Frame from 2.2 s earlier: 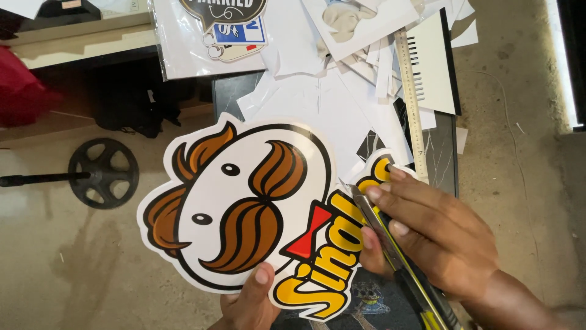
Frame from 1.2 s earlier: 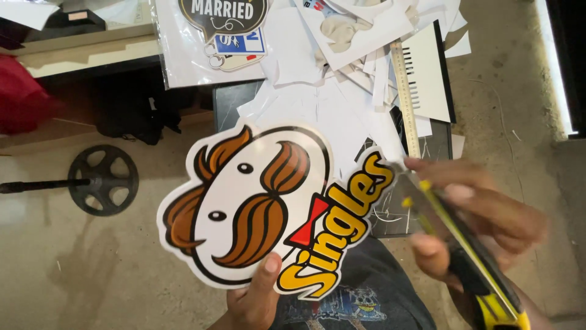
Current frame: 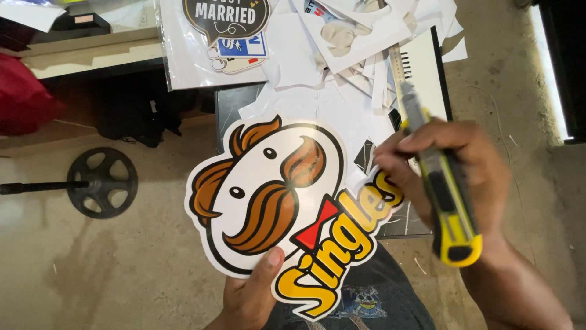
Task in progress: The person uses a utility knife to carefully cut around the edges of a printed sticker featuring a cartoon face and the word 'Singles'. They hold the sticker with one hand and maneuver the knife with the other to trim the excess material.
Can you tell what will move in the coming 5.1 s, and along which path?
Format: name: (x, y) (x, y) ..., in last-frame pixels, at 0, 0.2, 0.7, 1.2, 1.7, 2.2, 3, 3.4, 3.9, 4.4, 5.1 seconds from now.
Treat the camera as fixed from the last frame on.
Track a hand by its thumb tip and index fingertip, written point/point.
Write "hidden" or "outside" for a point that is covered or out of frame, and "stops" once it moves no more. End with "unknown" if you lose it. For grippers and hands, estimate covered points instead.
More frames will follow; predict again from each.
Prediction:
Singles cartoon face sticker: (291, 213) (293, 213) (297, 215) (279, 212) (275, 209) (277, 210) (275, 210) (276, 210) (273, 213) (267, 217) (266, 222)
yellow and black utility knife: (440, 182) (449, 163) (419, 212) (449, 255) (415, 253) (405, 249) (395, 253) (389, 257) (387, 257) (379, 260) (413, 255)
left hand: (276, 251)/(284, 218) (270, 248)/(280, 214) (275, 256)/(282, 223) (273, 254)/(276, 219) (275, 256)/(276, 221) (274, 261)/(271, 227) (277, 254)/(264, 214) (277, 254)/(263, 210) (275, 260)/(259, 219) (274, 262)/(261, 222) (271, 267)/(268, 231)
right hand: (380, 170)/(401, 150) (401, 144)/(423, 127) (369, 213)/(374, 181) (411, 241)/(422, 195) (376, 227)/(397, 208) (374, 220)/(402, 206) (363, 224)/(387, 210) (362, 224)/(381, 209) (357, 231)/(373, 214) (356, 240)/(363, 223) (375, 239)/(412, 213)

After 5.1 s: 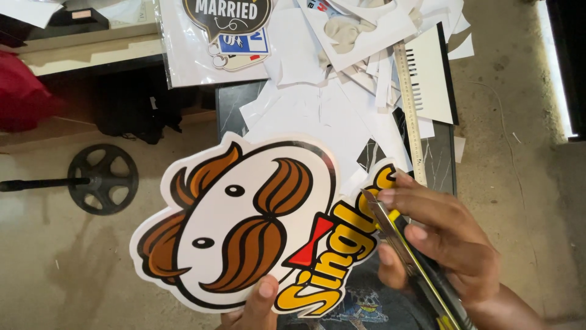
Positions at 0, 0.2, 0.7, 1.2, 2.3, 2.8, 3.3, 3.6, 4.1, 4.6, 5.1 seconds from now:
Singles cartoon face sticker: (266, 227) (266, 229) (267, 227) (270, 225) (269, 232) (273, 224) (283, 215) (282, 177) (306, 152) (307, 158) (309, 165)
yellow and black utility knife: (419, 268) (414, 267) (409, 266) (396, 271) (393, 278) (400, 273) (443, 224) (426, 212) (426, 254) (432, 220) (401, 251)
left hand: (271, 273)/(268, 234) (278, 273)/(264, 231) (278, 272)/(261, 233) (278, 269)/(261, 227) (277, 273)/(266, 228) (272, 266)/(272, 220) (255, 244)/(264, 203) (230, 270)/(270, 202) (294, 227)/(292, 197) (290, 228)/(287, 193) (282, 225)/(283, 185)
right hand: (379, 248)/(418, 223) (374, 242)/(415, 222) (369, 236)/(399, 220) (366, 241)/(387, 229) (361, 254)/(376, 245) (363, 247)/(378, 227) (389, 202)/(425, 182) (367, 200)/(394, 179) (397, 225)/(437, 213) (446, 244)/(446, 212) (391, 257)/(395, 216)

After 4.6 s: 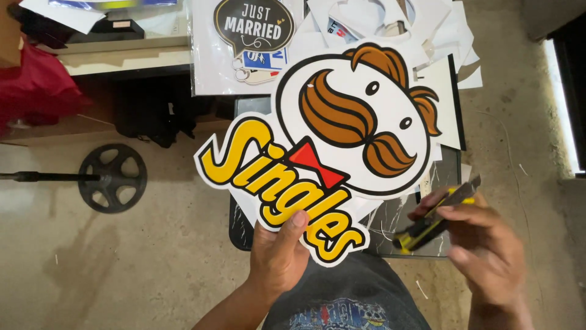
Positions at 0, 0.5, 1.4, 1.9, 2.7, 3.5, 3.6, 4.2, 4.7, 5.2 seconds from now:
Singles cartoon face sticker: (322, 154) (323, 161) (343, 170) (345, 172) (339, 171) (343, 170) (343, 168) (341, 168) (338, 166) (336, 165)
yellow and black utility knife: (436, 218) (404, 250) (372, 242) (367, 242) (361, 239) (359, 239) stops
left hand: (302, 217)/(302, 185) (295, 213)/(298, 178) (294, 214)/(306, 184) (299, 215)/(310, 185) stops
right hand: (448, 242)/(449, 211) (395, 256)/(400, 216) (366, 259)/(361, 227) (365, 260)/(358, 229) (355, 253)/(352, 226) (359, 251)/(354, 223) (359, 252)/(354, 222) (361, 251)/(352, 223) (359, 250)/(352, 222) (357, 249)/(348, 217)

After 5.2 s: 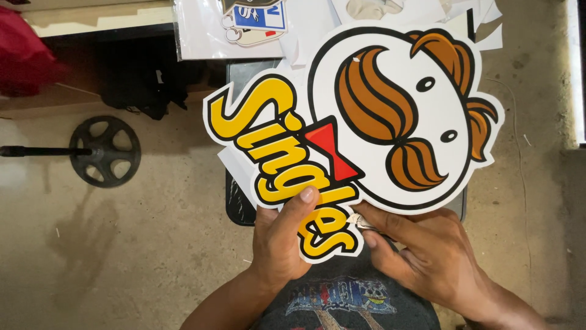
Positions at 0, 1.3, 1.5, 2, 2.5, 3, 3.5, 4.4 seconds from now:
Singles cartoon face sticker: (350, 142) (326, 122) (297, 126) (304, 186) (321, 213) (320, 218) (323, 222) (325, 225)
yellow and black utility knife: (368, 226) (408, 216) (414, 214) (434, 140) (399, 115) (437, 115) (493, 208) (413, 224)
left hand: (311, 191)/(320, 165) (305, 194)/(308, 168) (303, 207)/(307, 180) (289, 239)/(318, 216) (221, 134)/(328, 136) (223, 167)/(308, 170) (216, 176)/(310, 177) (228, 186)/(315, 183)
right hand: (369, 236)/(360, 201) (379, 228)/(383, 195) (383, 230)/(390, 192) (405, 158)/(396, 142) (380, 146)/(355, 107) (436, 115)/(437, 72) (508, 224)/(474, 150) (376, 197)/(409, 177)

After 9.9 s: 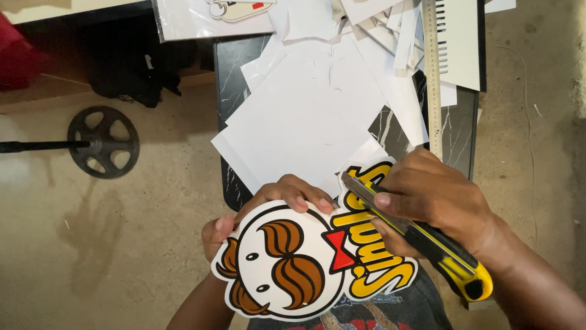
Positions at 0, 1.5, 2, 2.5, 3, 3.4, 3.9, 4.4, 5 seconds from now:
yellow and black utility knife: (421, 237) (431, 222) (435, 224) (440, 227) (462, 198) (448, 171) (470, 203) (450, 195) (444, 200)
left hand: (221, 210)/(303, 208) (225, 208)/(299, 208) (225, 207)/(298, 209) (227, 207)/(297, 210) (224, 210)/(297, 200) (218, 204)/(301, 200) (216, 198)/(299, 195) (313, 150)/(337, 156) (343, 188)/(331, 191)
right hand: (372, 215)/(378, 196) (379, 217)/(378, 198) (388, 229)/(378, 201) (393, 233)/(378, 209) (395, 213)/(399, 184) (402, 159)/(401, 128) (419, 183)/(439, 152) (403, 186)/(409, 150) (400, 191)/(407, 154)

